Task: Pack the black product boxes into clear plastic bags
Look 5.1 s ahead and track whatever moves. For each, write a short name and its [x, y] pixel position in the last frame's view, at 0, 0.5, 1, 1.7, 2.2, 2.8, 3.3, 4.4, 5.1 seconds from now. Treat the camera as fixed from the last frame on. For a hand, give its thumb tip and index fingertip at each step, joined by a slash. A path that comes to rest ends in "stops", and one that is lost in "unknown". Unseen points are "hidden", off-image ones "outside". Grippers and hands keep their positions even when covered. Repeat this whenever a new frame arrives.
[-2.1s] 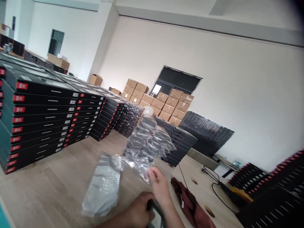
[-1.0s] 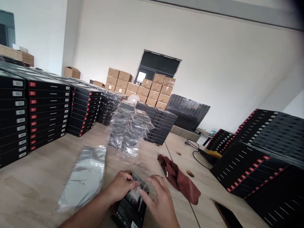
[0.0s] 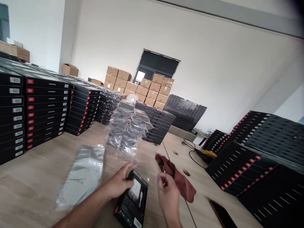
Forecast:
black product box: [133, 200] [132, 205] [132, 203] [131, 200] [131, 195] [143, 188] stops
clear plastic bag: [146, 170] [141, 171] [140, 172] [142, 170] [145, 167] [150, 165] [147, 176] [145, 185] [144, 187]
left hand: [133, 183]/[134, 167] [133, 193]/[138, 184] [133, 191]/[133, 177] [132, 182]/[135, 174] [132, 176]/[138, 172] [138, 171]/[137, 165] [137, 182]/[135, 177] [135, 194]/[135, 183] [132, 201]/[133, 184]
right hand: [158, 177]/[157, 177] [146, 181]/[145, 185] [148, 178]/[145, 179] [152, 183]/[151, 188] [151, 182]/[150, 185] [156, 179]/[158, 180] [151, 190]/[148, 179] [140, 207]/[140, 183] [137, 210]/[137, 182]

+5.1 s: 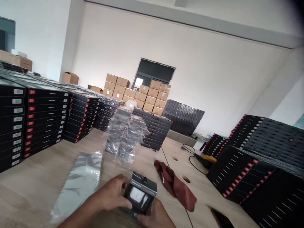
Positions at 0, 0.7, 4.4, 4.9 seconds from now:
black product box: [140, 195] [157, 196] hidden hidden
clear plastic bag: [140, 194] [153, 204] hidden hidden
black product box: [85, 96] [85, 96] [130, 197] [130, 199]
left hand: [128, 209]/[129, 192] outside/[131, 224] [133, 180]/[134, 187] unknown
right hand: [133, 219]/[134, 189] [169, 181]/[165, 180] [72, 193]/[71, 192] [92, 169]/[92, 174]

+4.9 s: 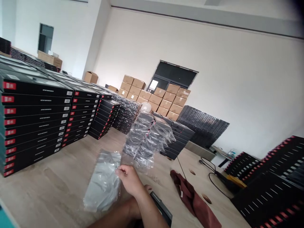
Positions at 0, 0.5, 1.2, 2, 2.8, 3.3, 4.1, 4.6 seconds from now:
black product box: [157, 212] [159, 215] [149, 219] [148, 222] [148, 219] [148, 223] outside [145, 223]
clear plastic bag: [105, 179] [128, 184] [160, 191] [159, 190] [168, 190] [158, 188] [161, 194] [159, 189]

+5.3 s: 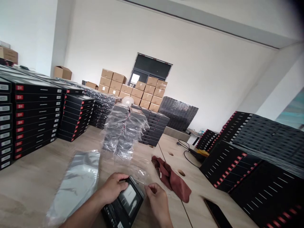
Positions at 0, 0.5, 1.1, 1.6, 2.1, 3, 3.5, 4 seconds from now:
black product box: [123, 203] [126, 199] [135, 189] [136, 186] [136, 187] [153, 184] [145, 186] [146, 165]
clear plastic bag: [139, 175] [141, 169] [144, 166] [138, 180] [137, 187] [150, 193] [144, 195] [144, 173]
left hand: [128, 184]/[130, 176] [129, 178]/[132, 173] [132, 175]/[131, 167] [124, 196]/[126, 184] unknown
right hand: [146, 184]/[147, 191] [146, 184]/[145, 187] [149, 181]/[153, 180] [141, 195]/[140, 181] [139, 197]/[140, 178] [164, 176]/[161, 176] [155, 175]/[151, 174] [151, 167]/[147, 170]

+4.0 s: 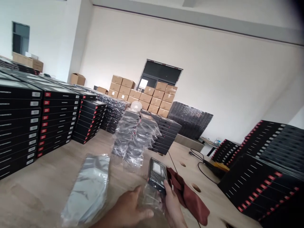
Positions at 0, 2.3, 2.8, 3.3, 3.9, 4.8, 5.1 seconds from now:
black product box: [157, 175] [145, 162] stops
clear plastic bag: [155, 184] [144, 166] stops
black product box: [94, 103] hidden hidden [144, 212] [136, 223] [136, 218] [137, 219]
clear plastic bag: hidden [84, 186] [85, 186] [176, 190] [148, 189] [142, 181] [151, 184]
right hand: [163, 179]/[158, 181] [110, 187]/[105, 191] [95, 173]/[93, 179] [186, 188]/[185, 188] [150, 204]/[148, 195] [154, 198]/[153, 195] [166, 194]/[162, 190]

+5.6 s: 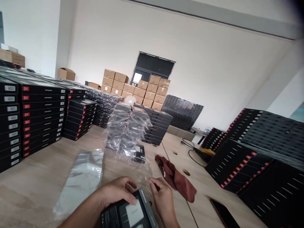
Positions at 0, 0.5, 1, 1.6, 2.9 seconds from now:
black product box: [130, 213] [128, 210] [129, 219] [124, 214] [128, 203]
left hand: [133, 204]/[136, 187] [134, 200]/[133, 183] [135, 221]/[141, 190] [131, 206]/[129, 187] [132, 183]/[134, 175]
right hand: [150, 179]/[147, 179] [146, 182]/[146, 186] [147, 184]/[145, 186] [146, 182]/[146, 187] [151, 185]/[149, 189]

